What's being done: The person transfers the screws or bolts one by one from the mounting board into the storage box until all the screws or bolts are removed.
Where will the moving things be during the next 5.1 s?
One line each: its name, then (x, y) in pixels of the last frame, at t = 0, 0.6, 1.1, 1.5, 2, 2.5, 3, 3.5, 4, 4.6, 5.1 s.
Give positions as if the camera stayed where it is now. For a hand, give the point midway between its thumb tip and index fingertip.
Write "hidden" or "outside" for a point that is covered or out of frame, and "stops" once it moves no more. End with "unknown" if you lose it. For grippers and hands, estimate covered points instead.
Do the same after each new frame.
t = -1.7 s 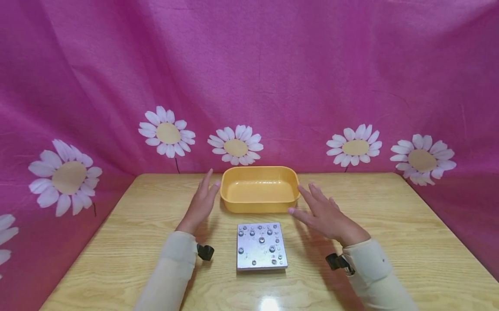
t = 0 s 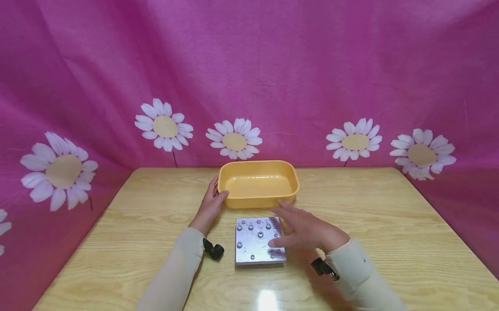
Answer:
right hand: (271, 221) (269, 235) (269, 235) (269, 236) (269, 236) (269, 236) (269, 237) (269, 238) (266, 232) (247, 219) (245, 216)

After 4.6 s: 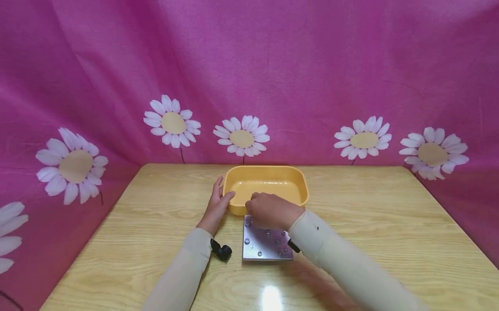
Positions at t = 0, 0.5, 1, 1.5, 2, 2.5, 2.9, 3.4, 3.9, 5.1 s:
small metal screw: hidden hidden hidden hidden (271, 193) (280, 199) (283, 204) (276, 202) hidden hidden
right hand: (255, 216) (253, 213) (253, 214) (255, 209) (280, 189) (287, 194) (288, 200) (285, 200) (284, 200) (270, 218)

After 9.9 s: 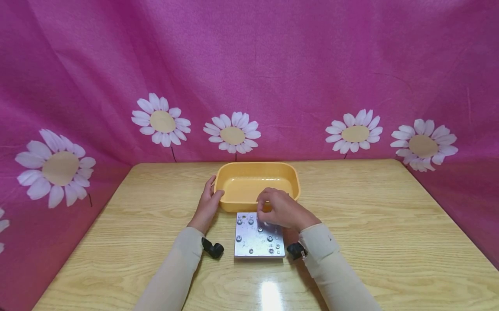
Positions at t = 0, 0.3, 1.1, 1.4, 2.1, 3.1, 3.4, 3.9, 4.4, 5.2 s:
small metal screw: (259, 214) (259, 213) (265, 197) (271, 196) (285, 192) stops
right hand: (263, 212) (264, 206) (270, 192) (268, 191) (289, 174) (285, 210) (282, 216) (277, 216) stops

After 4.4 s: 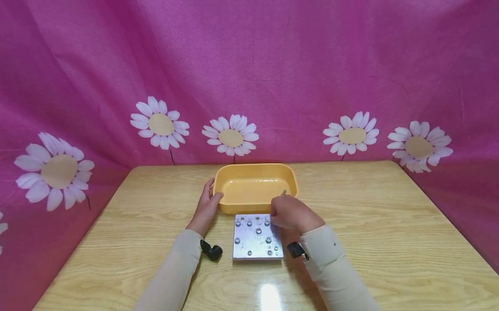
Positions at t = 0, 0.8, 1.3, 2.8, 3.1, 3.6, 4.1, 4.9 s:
small metal screw: (272, 217) (273, 217) (273, 216) (271, 216) (272, 216) (271, 215) (273, 211) (276, 201)
right hand: (275, 217) (276, 217) (274, 216) (273, 213) (273, 213) (274, 210) (273, 202) (280, 192)

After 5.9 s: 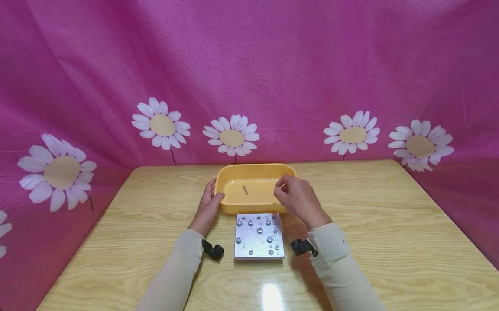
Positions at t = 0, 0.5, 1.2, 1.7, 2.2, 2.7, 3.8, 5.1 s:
right hand: (279, 189) (276, 198) (282, 215) (278, 227) (278, 230) (279, 230) (276, 233) (276, 227)

